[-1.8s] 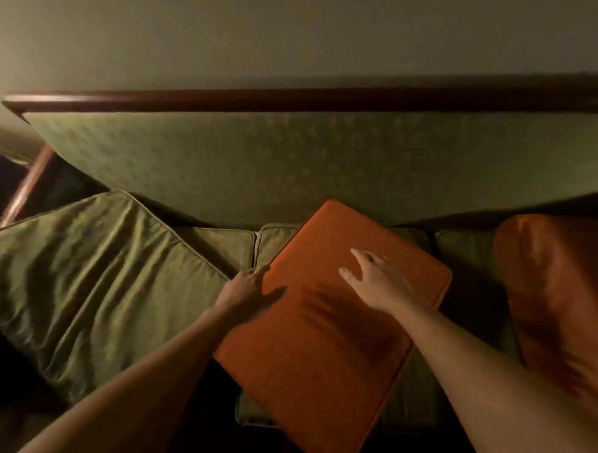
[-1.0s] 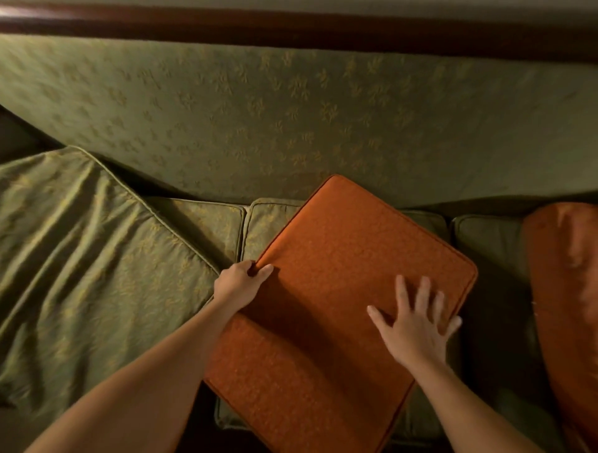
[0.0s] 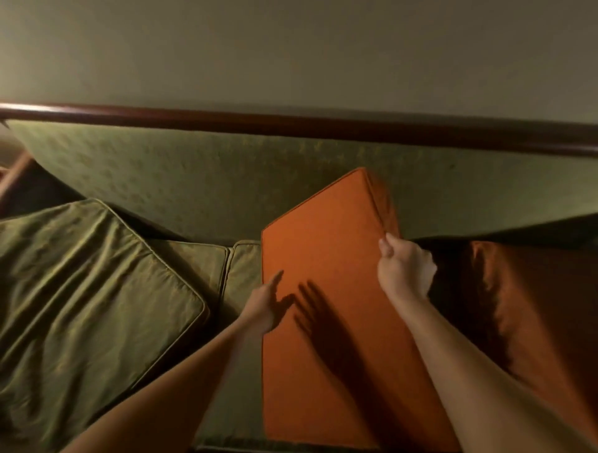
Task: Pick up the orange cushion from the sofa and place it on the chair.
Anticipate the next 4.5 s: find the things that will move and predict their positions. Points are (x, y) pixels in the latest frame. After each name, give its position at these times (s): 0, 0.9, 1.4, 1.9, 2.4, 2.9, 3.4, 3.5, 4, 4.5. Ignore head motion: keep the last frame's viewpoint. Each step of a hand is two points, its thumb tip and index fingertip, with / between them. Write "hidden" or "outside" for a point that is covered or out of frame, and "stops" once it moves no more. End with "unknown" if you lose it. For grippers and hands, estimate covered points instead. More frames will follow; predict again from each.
orange cushion: (344, 322) (289, 304) outside outside hidden hidden hidden hidden hidden hidden
left hand: (290, 296)/(280, 269) (282, 249)/(326, 204) (355, 395)/(433, 349) outside unknown
right hand: (389, 239)/(388, 238) (283, 329)/(365, 269) outside unknown

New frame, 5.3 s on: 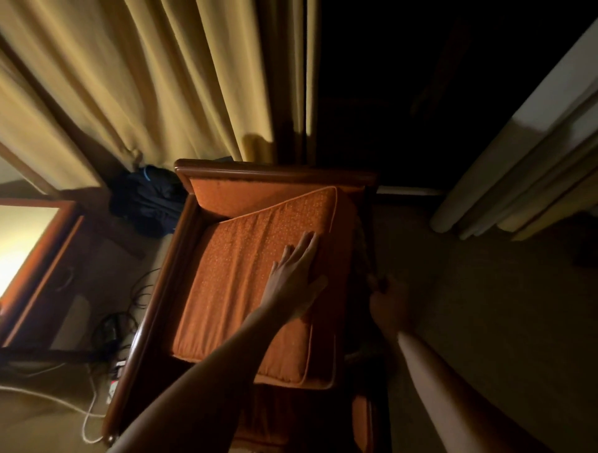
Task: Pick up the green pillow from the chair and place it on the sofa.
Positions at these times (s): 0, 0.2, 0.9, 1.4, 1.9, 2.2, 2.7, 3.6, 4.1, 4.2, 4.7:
orange cushion: (266, 290) (258, 279) (276, 280) (271, 292) stops
green patterned pillow: (360, 304) (349, 283) (401, 307) (382, 324) (381, 353) (371, 380) outside outside outside (376, 442) (171, 407)
left hand: (325, 276)/(316, 229) (280, 255)/(274, 209) (285, 362)/(286, 316) (352, 386)/(344, 336) (484, 445)/(474, 379) outside outside outside outside outside outside
right hand: (373, 284)/(368, 287) (349, 255)/(346, 269) (385, 318)/(417, 317) outside/(471, 410) outside (490, 394)/(508, 385) outside unknown

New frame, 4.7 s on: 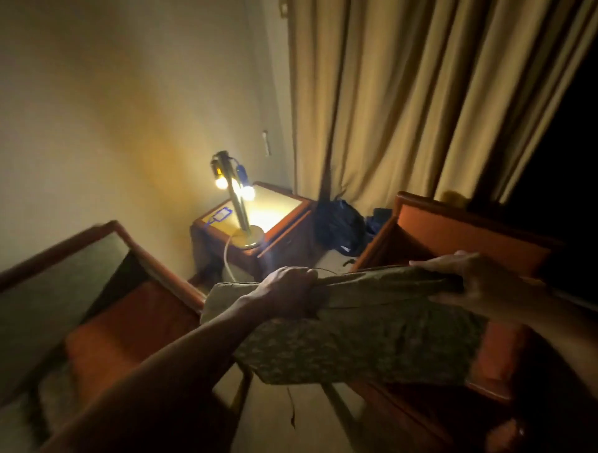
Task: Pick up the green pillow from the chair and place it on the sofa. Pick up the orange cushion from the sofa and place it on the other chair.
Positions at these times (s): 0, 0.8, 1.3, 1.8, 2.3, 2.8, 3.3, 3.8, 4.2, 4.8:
green patterned pillow: (350, 327) (72, 447) outside outside outside outside outside stops
orange cushion: (131, 336) (131, 336) (131, 336) (131, 336) (131, 336) (131, 336) (131, 336) (131, 336) (137, 356) (138, 359)
left hand: (326, 314)/(313, 288) outside outside outside outside outside outside (72, 356)/(51, 363) (103, 378)/(83, 397) (89, 381)/(83, 393)
right hand: (431, 308)/(409, 267) (38, 352)/outside outside outside outside outside outside (130, 351)/(135, 322) (166, 344)/(180, 323) (165, 339)/(192, 328)

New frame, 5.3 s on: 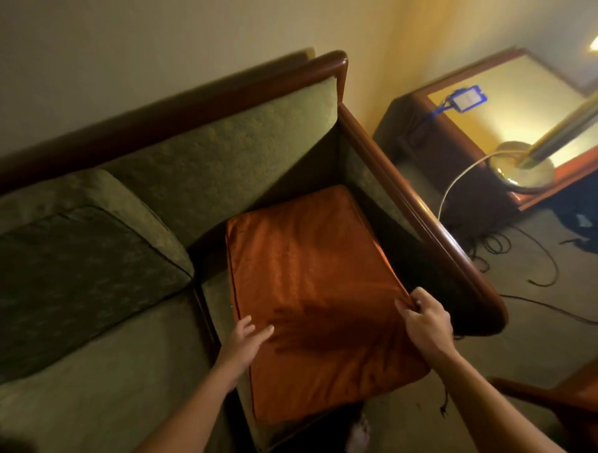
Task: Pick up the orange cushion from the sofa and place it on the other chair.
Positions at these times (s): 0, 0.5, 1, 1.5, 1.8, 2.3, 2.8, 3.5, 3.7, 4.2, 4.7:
orange cushion: (320, 304) (308, 260) (286, 295) (285, 301) (310, 320) outside outside outside outside outside hidden
left hand: (274, 325)/(253, 316) (275, 244)/(262, 203) (207, 301)/(241, 245) (199, 290)/(232, 246) (229, 278)/(274, 245) outside unknown
right hand: (398, 299)/(403, 307) (350, 278)/(345, 288) (328, 370)/(369, 276) (333, 363)/(367, 311) (397, 413)/(416, 376) outside unknown

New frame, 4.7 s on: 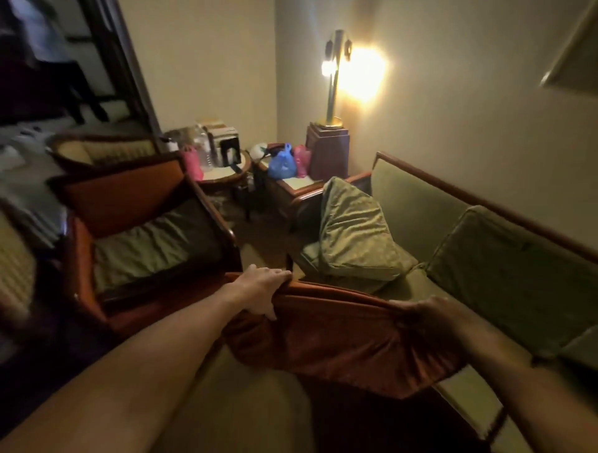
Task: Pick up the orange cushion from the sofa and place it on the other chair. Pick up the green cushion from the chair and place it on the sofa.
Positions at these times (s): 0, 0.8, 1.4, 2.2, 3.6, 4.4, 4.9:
orange cushion: (341, 336) (176, 233) (113, 171) (134, 181) (132, 193) stops
wrinkled green cushion: (154, 250) (154, 250) (154, 250) (154, 250) (162, 247) (161, 249) (164, 272)
left hand: (282, 317)/(294, 276) (99, 228)/(109, 208) (55, 164)/(54, 144) (88, 183)/(80, 166) (141, 273)/(135, 263) (129, 272)/(125, 265) (134, 267)/(127, 260)
right hand: (397, 322)/(383, 301) (191, 185)/(184, 182) (130, 133)/(127, 130) (151, 161)/(150, 151) (185, 263)/(176, 258) (181, 260)/(171, 259) (176, 255)/(176, 246)

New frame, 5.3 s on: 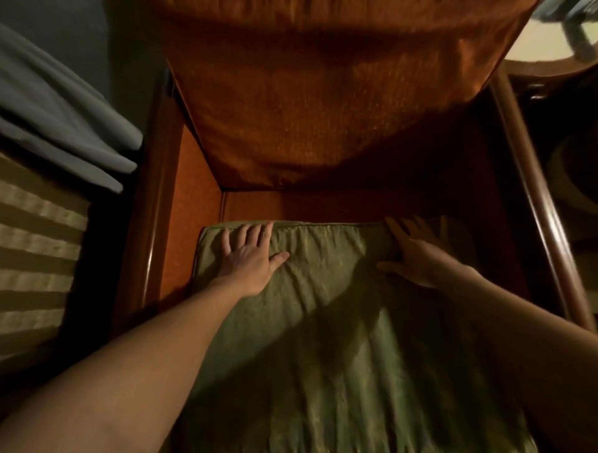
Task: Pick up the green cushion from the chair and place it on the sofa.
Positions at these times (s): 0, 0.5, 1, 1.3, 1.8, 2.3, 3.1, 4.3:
wrinkled green cushion: (346, 341) (342, 335) (352, 249) (347, 259) (342, 269) (352, 284) outside hidden
left hand: (285, 249)/(268, 221) (282, 238)/(272, 234) (201, 207)/(211, 195) (264, 323)/(253, 199) (307, 364)/(257, 173) (268, 289)/(294, 203) unknown
right hand: (376, 261)/(389, 212) (394, 231)/(401, 234) (553, 198)/(563, 189) (590, 346)/(549, 225) (563, 403)/(546, 197) (532, 392)/(551, 312) unknown

